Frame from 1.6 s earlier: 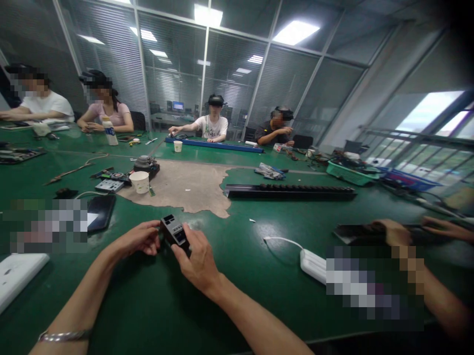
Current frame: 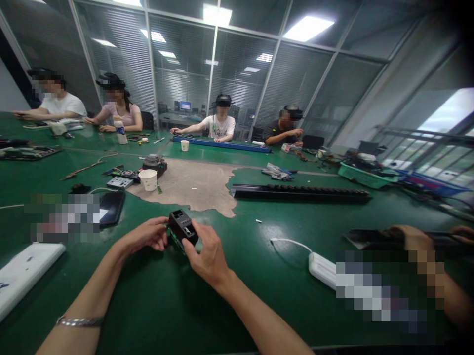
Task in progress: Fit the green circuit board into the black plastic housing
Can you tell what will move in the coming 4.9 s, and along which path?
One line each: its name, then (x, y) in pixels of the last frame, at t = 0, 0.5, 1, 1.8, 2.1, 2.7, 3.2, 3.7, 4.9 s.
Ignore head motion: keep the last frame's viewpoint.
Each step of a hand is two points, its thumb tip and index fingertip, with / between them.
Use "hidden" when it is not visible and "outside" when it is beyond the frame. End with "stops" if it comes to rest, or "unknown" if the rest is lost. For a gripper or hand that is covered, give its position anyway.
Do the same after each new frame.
black plastic housing: (183, 229) (180, 238) (183, 228) (198, 224) (198, 222) (180, 231) (179, 238) (181, 230) (193, 218)
left hand: (170, 228)/(174, 222) (169, 220)/(174, 220) (169, 216)/(174, 225) (171, 219)/(175, 222) (171, 218)/(175, 222) (168, 214)/(173, 227) (172, 217)/(175, 223) (168, 214)/(174, 223) (169, 214)/(174, 221)
right hand: (188, 241)/(191, 221) (182, 254)/(188, 227) (186, 242)/(192, 220) (200, 232)/(208, 213) (201, 230)/(205, 213) (184, 244)/(185, 225) (181, 253)/(183, 228) (187, 242)/(189, 221) (199, 227)/(200, 212)

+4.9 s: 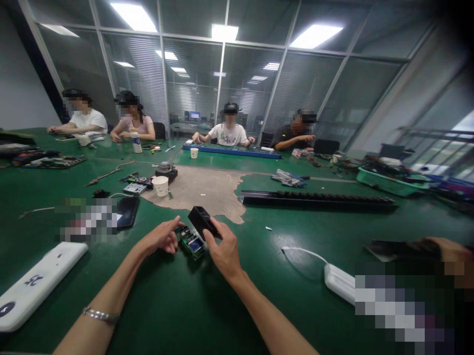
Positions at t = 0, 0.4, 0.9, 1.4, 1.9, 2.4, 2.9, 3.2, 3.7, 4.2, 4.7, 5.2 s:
black plastic housing: (203, 223) (192, 236) (189, 242) (200, 223) (206, 231) (201, 225) (191, 236) (191, 240) (193, 242) (207, 225) (207, 231) (203, 226)
left hand: (180, 218)/(184, 226) (177, 217)/(182, 226) (180, 219)/(184, 225) (178, 217)/(184, 225) (180, 219)/(184, 225) (180, 219)/(184, 224) (178, 217)/(180, 242) (180, 218)/(183, 224) stops
right hand: (208, 232)/(209, 217) (196, 245)/(197, 227) (192, 257)/(195, 231) (205, 238)/(208, 219) (212, 241)/(215, 222) (208, 239)/(211, 220) (199, 250)/(199, 229) (198, 254)/(198, 231) (196, 255)/(198, 234) (211, 237)/(216, 219) (212, 241)/(217, 222) (210, 239)/(212, 221)

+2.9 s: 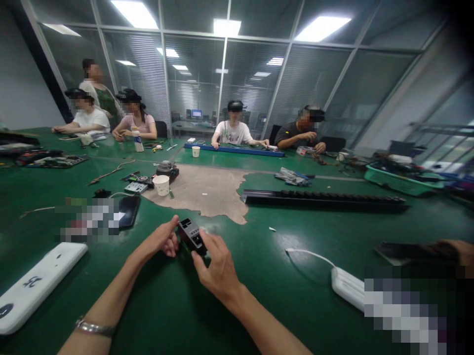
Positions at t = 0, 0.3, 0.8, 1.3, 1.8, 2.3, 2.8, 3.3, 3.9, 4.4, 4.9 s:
black plastic housing: (191, 238) (192, 242) (194, 244) (209, 226) (208, 232) (204, 228) (193, 240) (196, 237) (194, 246) (191, 243) (204, 219)
left hand: (179, 218)/(180, 243) (180, 219)/(184, 224) (184, 222)/(186, 228) (184, 222)/(186, 227) (182, 221)/(186, 227) (180, 219)/(185, 226) (180, 219)/(185, 229) (179, 218)/(183, 224) (185, 224)/(187, 227) (184, 221)/(186, 226) (178, 216)/(184, 224)
right hand: (199, 253)/(199, 230) (198, 256)/(199, 232) (197, 257)/(198, 235) (212, 239)/(217, 220) (213, 243)/(219, 223) (211, 241)/(213, 222) (201, 256)/(200, 231) (202, 251)/(203, 229) (198, 258)/(202, 236) (192, 257)/(197, 233) (207, 232)/(212, 214)

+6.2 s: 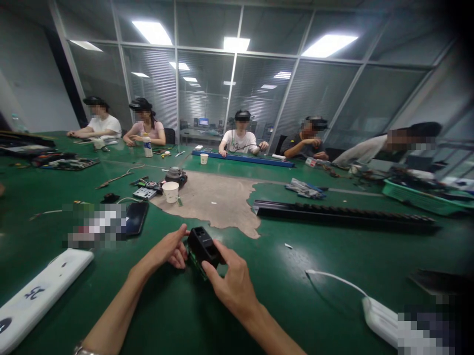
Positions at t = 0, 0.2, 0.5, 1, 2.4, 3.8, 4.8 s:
black plastic housing: (204, 248) (200, 257) (201, 255) (218, 236) (203, 252) (219, 246) (212, 246)
right hand: (210, 263)/(214, 239) (205, 272)/(207, 246) (206, 275)/(209, 247) (223, 252)/(228, 232) (209, 271)/(212, 244) (225, 254)/(228, 234) (221, 262)/(222, 239)

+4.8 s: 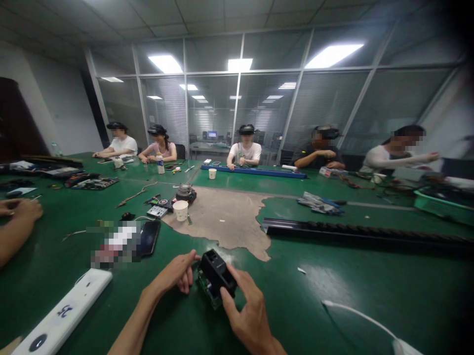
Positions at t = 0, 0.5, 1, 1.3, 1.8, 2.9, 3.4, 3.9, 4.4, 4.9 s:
black plastic housing: (218, 273) (213, 279) (212, 276) (208, 279) (207, 282) (218, 267) (228, 272) (232, 264) (212, 280) (207, 287)
left hand: (194, 251)/(200, 258) (197, 253)/(201, 261) (198, 253)/(202, 269) (196, 253)/(196, 280) (197, 256)/(201, 263) (194, 251)/(199, 257) (194, 252)/(200, 257) (194, 253)/(200, 258) (194, 253)/(200, 266) (196, 256)/(202, 263)
right hand: (227, 291)/(227, 266) (222, 300)/(219, 271) (222, 298)/(219, 270) (219, 301)/(215, 272) (214, 301)/(211, 272) (225, 286)/(229, 260) (234, 285)/(238, 259) (238, 277)/(240, 256) (219, 299)/(221, 270) (212, 313)/(215, 278)

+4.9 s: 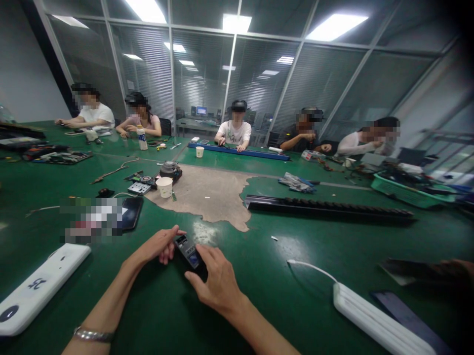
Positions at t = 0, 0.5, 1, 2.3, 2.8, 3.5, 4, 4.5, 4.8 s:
black plastic housing: (189, 253) (190, 253) (212, 232) (193, 246) (190, 255) (197, 241) (212, 241) (206, 238) (194, 249)
left hand: (179, 227)/(186, 234) (180, 229)/(185, 237) (179, 228)/(185, 233) (179, 228)/(179, 249) (179, 228)/(185, 234) (178, 228)/(184, 236) (178, 228)/(184, 235) (178, 228)/(184, 235) (178, 227)/(182, 244)
right hand: (192, 274)/(196, 245) (194, 272)/(197, 244) (215, 247)/(221, 227) (198, 265)/(202, 239) (193, 274)/(196, 245) (202, 254)/(208, 234) (214, 250)/(221, 231) (212, 249)/(214, 231) (200, 264)/(200, 242)

